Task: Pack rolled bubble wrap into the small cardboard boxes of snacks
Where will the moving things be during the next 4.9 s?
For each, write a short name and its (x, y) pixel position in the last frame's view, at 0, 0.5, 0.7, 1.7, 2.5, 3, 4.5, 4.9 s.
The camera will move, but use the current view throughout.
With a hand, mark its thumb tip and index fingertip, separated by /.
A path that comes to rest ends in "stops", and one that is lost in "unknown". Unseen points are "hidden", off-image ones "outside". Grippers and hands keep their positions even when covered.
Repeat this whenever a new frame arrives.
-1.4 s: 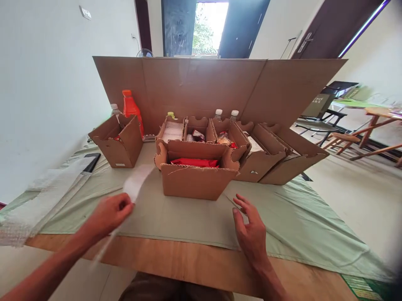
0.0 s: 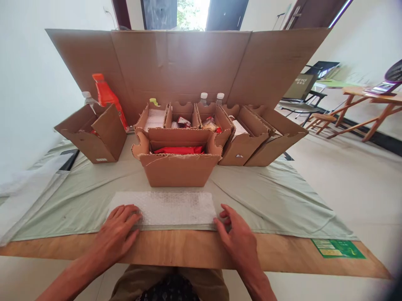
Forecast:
bubble wrap strip: (162, 209) (161, 207) (162, 208) (141, 227) (136, 209) (132, 209) (137, 228) (138, 219)
left hand: (133, 223)/(141, 217) (164, 233)/(171, 214) (161, 234)/(169, 215) (127, 180)/(126, 167) (124, 228)/(124, 210) (125, 242)/(124, 223) (127, 237)/(131, 225) (114, 236)/(115, 225)
right hand: (221, 217)/(222, 208) (190, 220)/(183, 208) (225, 216)/(220, 209) (160, 274)/(153, 250) (156, 234)/(147, 221) (154, 235)/(143, 235) (149, 232)/(143, 224) (149, 229)/(144, 224)

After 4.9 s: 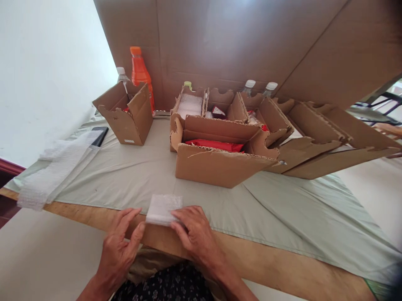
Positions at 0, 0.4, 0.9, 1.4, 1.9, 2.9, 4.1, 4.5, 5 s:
bubble wrap strip: (163, 211) (159, 221) (187, 244) (287, 143) (189, 151) (188, 149) (144, 188) (121, 182) (139, 173)
small cardboard box of red snack packets: (218, 156) (218, 156) (218, 156) (219, 158) (215, 161) (214, 159) (168, 183) (130, 164) (132, 150)
left hand: (141, 223)/(141, 212) (161, 228)/(164, 215) (182, 245)/(191, 227) (183, 163)/(191, 160) (181, 171)/(189, 167) unknown
right hand: (174, 223)/(169, 217) (174, 226)/(168, 225) (199, 247)/(195, 239) (307, 158)/(312, 145) (196, 143)/(187, 146) (249, 181)/(254, 165) (214, 178)/(205, 159) (168, 139)/(170, 130) (163, 141)/(162, 138)

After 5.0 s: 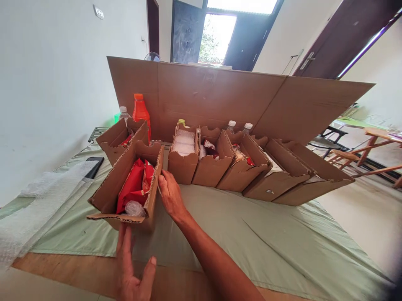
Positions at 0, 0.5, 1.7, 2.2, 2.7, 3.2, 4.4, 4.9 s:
bubble wrap strip: (134, 209) (147, 174) hidden hidden hidden hidden hidden hidden
small cardboard box of red snack packets: (132, 189) (147, 166) (155, 151) stops
small labelled cardboard box of mixed snacks: (121, 139) (121, 139) (122, 156) (105, 210) (131, 205) (199, 200) (226, 194) (226, 194)
left hand: (147, 249)/(125, 226) (160, 206)/(148, 185) (112, 164)/(116, 165) (168, 218)/(182, 214) unknown
right hand: (161, 175)/(158, 170) (167, 196)/(161, 194) (167, 198)/(162, 194) (176, 198)/(171, 196) (164, 241)/(169, 213) (245, 213)/(230, 193) unknown

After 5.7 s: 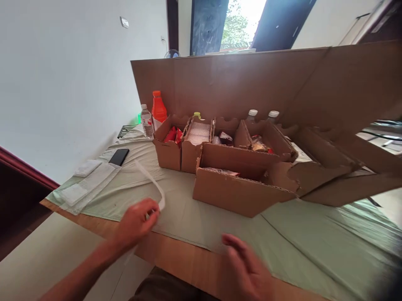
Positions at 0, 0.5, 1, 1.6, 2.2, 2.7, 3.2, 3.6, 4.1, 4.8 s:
bubble wrap strip: (157, 205) (183, 241) (176, 247) (176, 241) (178, 234) (172, 227) (172, 224) (171, 223) stops
left hand: (158, 211)/(159, 215) (173, 242)/(179, 234) (171, 259)/(176, 238) (169, 242)/(172, 233) (147, 254)/(154, 232) (157, 239)/(155, 218) (157, 262)/(162, 241) (161, 239)/(164, 227) (160, 236)/(165, 231) (161, 238)/(163, 227)
right hand: (234, 248)/(228, 235) (193, 260)/(180, 242) (180, 221)/(172, 208) (184, 297)/(172, 279) (178, 259)/(171, 267) (189, 270)/(184, 249) (178, 264)/(170, 259) (182, 259)/(175, 245) (185, 247)/(178, 236) (179, 238)/(172, 228)

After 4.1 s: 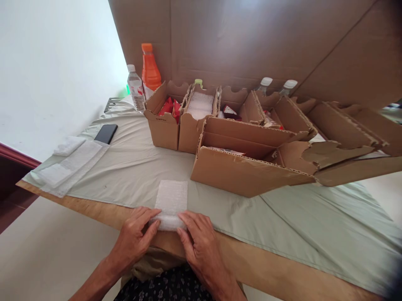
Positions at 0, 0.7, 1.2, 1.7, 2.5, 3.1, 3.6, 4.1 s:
bubble wrap strip: (170, 211) (167, 208) (179, 223) (187, 225) (354, 161) (292, 160) (265, 160) (281, 149)
left hand: (157, 219)/(162, 213) (158, 223)/(160, 209) (173, 222)/(173, 212) (182, 222)/(179, 212) (205, 175)/(219, 176) (206, 174)/(220, 173) (208, 173)/(200, 148) (203, 178)/(194, 155)
right hand: (183, 229)/(176, 219) (177, 221)/(170, 212) (191, 233)/(198, 206) (201, 243)/(208, 218) (370, 170)/(372, 153) (256, 159)/(252, 160) (319, 194)/(324, 176) (290, 192)/(287, 185)

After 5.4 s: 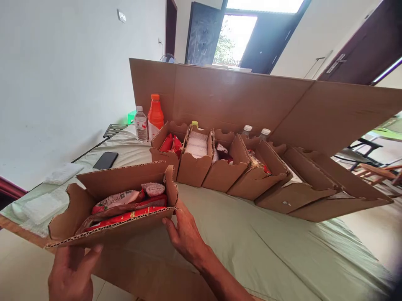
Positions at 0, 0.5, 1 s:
bubble wrap strip: (153, 189) (151, 196) (131, 194)
small labelled cardboard box of mixed snacks: (119, 213) (126, 192) (118, 185)
right hand: (167, 219)/(166, 189) (152, 257)/(153, 216) (170, 246)/(160, 230)

